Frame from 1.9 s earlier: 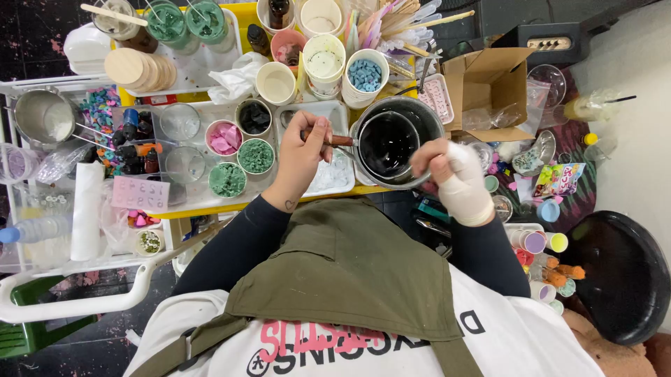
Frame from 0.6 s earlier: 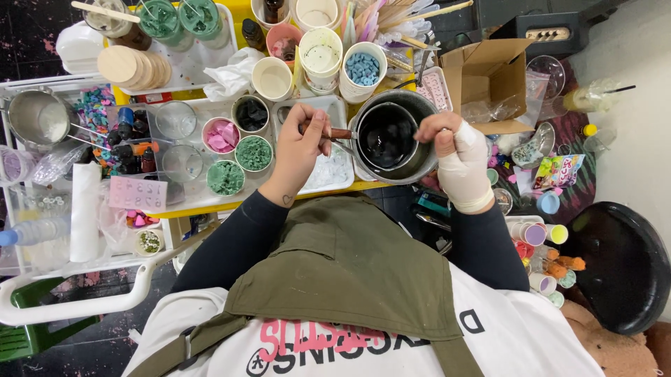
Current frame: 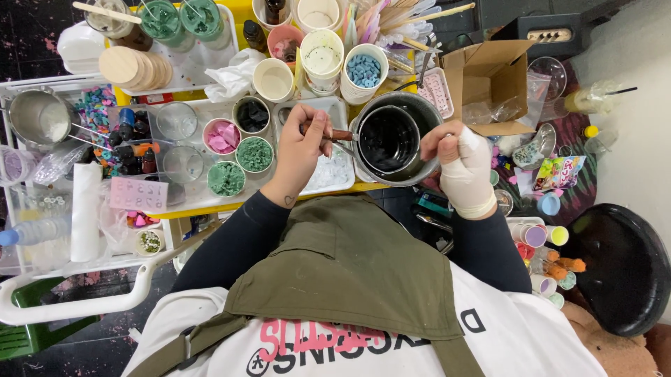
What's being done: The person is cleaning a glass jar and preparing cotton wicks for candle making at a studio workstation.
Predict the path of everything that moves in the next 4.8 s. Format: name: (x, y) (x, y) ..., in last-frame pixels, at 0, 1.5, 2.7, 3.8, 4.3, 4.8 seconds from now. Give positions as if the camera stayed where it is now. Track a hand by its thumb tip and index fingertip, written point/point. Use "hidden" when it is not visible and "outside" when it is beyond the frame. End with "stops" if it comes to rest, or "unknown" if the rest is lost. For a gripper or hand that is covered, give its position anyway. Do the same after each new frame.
thin metal stirring rod: (409, 148) (424, 130) (417, 146) (403, 156) stops
white paper tissue: (233, 76) (233, 76) (233, 76) (250, 76) (211, 40) (253, 179)
left hand: (320, 112)/(322, 121) (328, 113)/(331, 118) (277, 117)/(274, 103) (244, 88)/(231, 61) (195, 58)/(189, 47) (234, 184)/(232, 168)
right hand: (446, 142)/(431, 146) (493, 122)/(474, 128) (462, 149)/(482, 143) (320, 197)/(320, 198) (319, 191)/(319, 196) (274, 177)/(276, 129)

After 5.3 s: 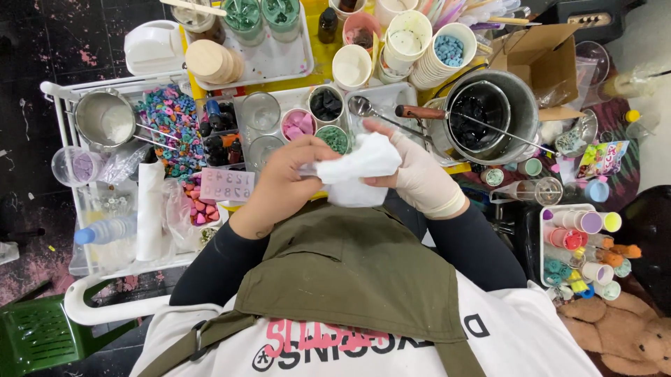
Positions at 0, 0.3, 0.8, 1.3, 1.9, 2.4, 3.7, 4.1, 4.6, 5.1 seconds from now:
white paper tissue: (359, 168) (363, 181) (367, 165) (353, 163) (362, 184) (402, 165) (457, 144) (470, 160) (439, 168) (435, 169)
clear glass jar: (259, 111) (259, 111) (259, 111) (259, 111) (259, 111) (265, 103) (510, 131) (519, 151) (480, 160) (475, 161)
paper cup of green wax pieces: (332, 139) (332, 139) (332, 139) (332, 139) (332, 139) (332, 139) (332, 139) (334, 137) (333, 141) (311, 104)
left hand: (320, 180)/(338, 158) (320, 175)/(335, 141) (320, 150)/(348, 150) (340, 187)/(341, 147) (331, 188)/(330, 194) (282, 114)/(257, 78) (358, 150)/(337, 108) (339, 160)/(318, 120) (337, 162)/(314, 125) (321, 131)/(296, 86)
right hand: (368, 181)/(362, 128) (386, 197)/(360, 168) (395, 165)/(373, 129) (379, 175)/(369, 153) (387, 192)/(375, 151) (414, 166)/(426, 157) (531, 138)/(472, 117) (559, 152)/(493, 125) (499, 147)/(456, 133) (493, 147)/(450, 134)

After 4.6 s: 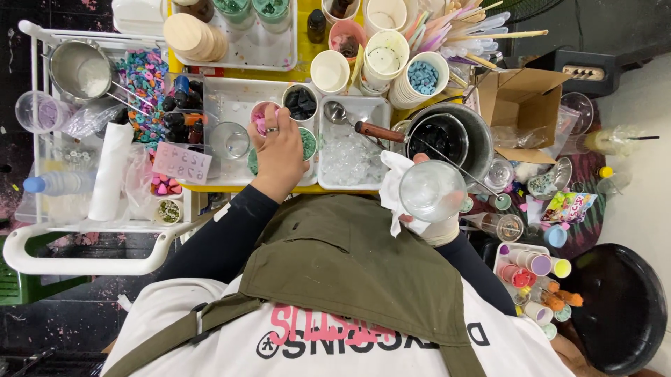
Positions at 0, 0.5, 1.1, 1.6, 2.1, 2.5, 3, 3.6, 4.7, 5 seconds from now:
white paper tissue: (396, 191) (392, 190) (389, 188) (374, 186) (356, 184) (370, 189) (396, 175) (365, 191) (384, 193) (374, 201)
clear glass jar: (432, 191) (428, 191) (424, 190) (409, 185) (351, 183) (359, 181) (341, 175) (345, 179) (361, 184) (355, 190)
paper cup of green wax pieces: (303, 142) (278, 104) (235, 92) (238, 102) stops
left hand: (305, 164)/(287, 123) (287, 132)/(267, 82) (232, 98)/(210, 78) (310, 158)/(301, 105) (369, 201)/(356, 146) (373, 201)/(356, 147) (333, 186)/(347, 142) (349, 181)/(338, 165) (350, 188)/(357, 153) (356, 209)/(345, 160)
right hand: (454, 182)/(419, 159) (449, 180)/(414, 158) (456, 192)/(414, 162) (447, 185)/(400, 156) (342, 193)/(343, 139) (334, 186)/(331, 161) (401, 174)/(400, 162) (346, 208)/(330, 195) (354, 207)/(342, 191) (353, 216)/(339, 205)

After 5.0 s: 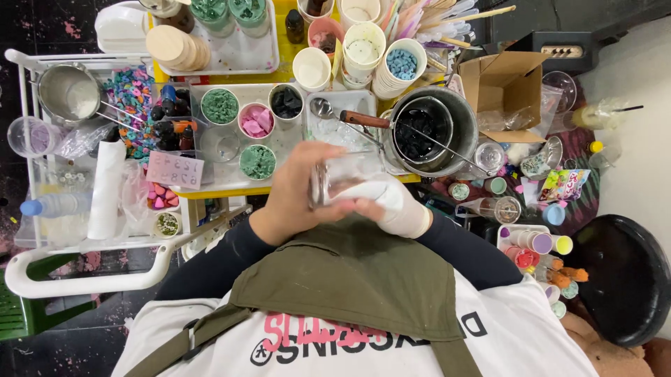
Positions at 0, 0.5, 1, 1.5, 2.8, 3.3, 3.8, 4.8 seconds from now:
white paper tissue: (369, 193) (373, 184) (401, 178) (437, 198) (358, 187) (380, 179) (401, 188) (312, 130)
clear glass jar: (347, 180) (351, 175) (365, 183) (336, 178) (321, 179) (307, 166) (300, 152) (300, 148)
left hand: (352, 201)/(335, 153) (353, 184)/(346, 137) (368, 207)/(347, 183) (289, 135)/(337, 144) (297, 192)/(309, 158) (322, 183)/(307, 122) (318, 170)/(301, 131) (305, 136)/(290, 119)
right hand: (350, 209)/(335, 200) (351, 203)/(341, 185) (423, 170)/(372, 184) (414, 219)/(422, 206) (337, 203)/(337, 193) (367, 185)/(362, 151) (405, 199)/(402, 148) (343, 189)/(348, 150)

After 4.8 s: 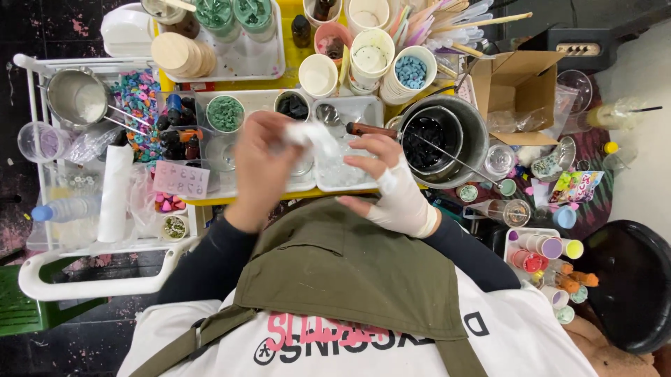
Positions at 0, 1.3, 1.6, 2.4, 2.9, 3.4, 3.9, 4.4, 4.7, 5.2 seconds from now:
white paper tissue: (310, 139) (267, 81) stops
yellow sheet of white adhesive dots: (345, 69) (345, 69) (349, 52) (356, 147) (370, 161) (369, 166) (346, 157) (341, 79) (351, 60) (343, 66)
small white adhesive dot: hidden hidden hidden hidden hidden (378, 176) (389, 159) (410, 177) (414, 180) (397, 172)
left hand: (305, 143)/(290, 127) (335, 59)/(323, 56) (333, 62)/(324, 61) (308, 142)/(322, 122) (359, 173)/(328, 104) (360, 182)/(338, 113) (341, 173)/(300, 99) (339, 63)/(333, 57) (345, 68)/(338, 59) (323, 86)/(313, 89)
right hand: (342, 197)/(347, 159) (399, 184)/(397, 176) (406, 187)/(402, 179) (374, 168)/(393, 152) (385, 166)/(385, 156) (385, 175)/(380, 167) (395, 165)/(397, 162) (416, 181)/(416, 178) (419, 185)/(419, 181) (406, 177)/(405, 174)

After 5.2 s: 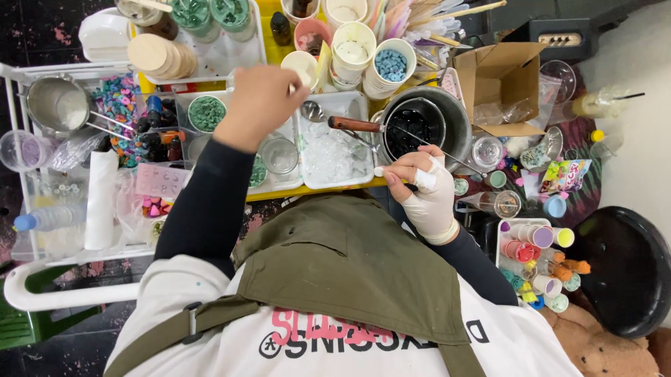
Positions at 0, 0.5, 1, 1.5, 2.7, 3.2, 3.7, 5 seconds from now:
clear glass jar: (279, 155) (277, 157) (280, 165) (290, 189) (308, 212) (313, 210) (317, 210) (317, 203)
small white adhesive dot: (379, 171) (353, 177) (366, 187) (374, 189) hidden hidden hidden hidden
left hand: (303, 85)/(294, 89) (290, 185)/(280, 134) (295, 180)/(275, 146) (321, 204)/(292, 155) (340, 211)/(333, 174) (338, 213)/(333, 175) (341, 217)/(336, 177) (336, 189)/(324, 164)
right hand: (387, 176)/(386, 172) (364, 179)/(361, 176) (375, 182)/(380, 189) (385, 182)/(386, 189) (333, 203)/(334, 193) (334, 211)/(338, 200) (335, 208)/(340, 200) (322, 223)/(317, 192)

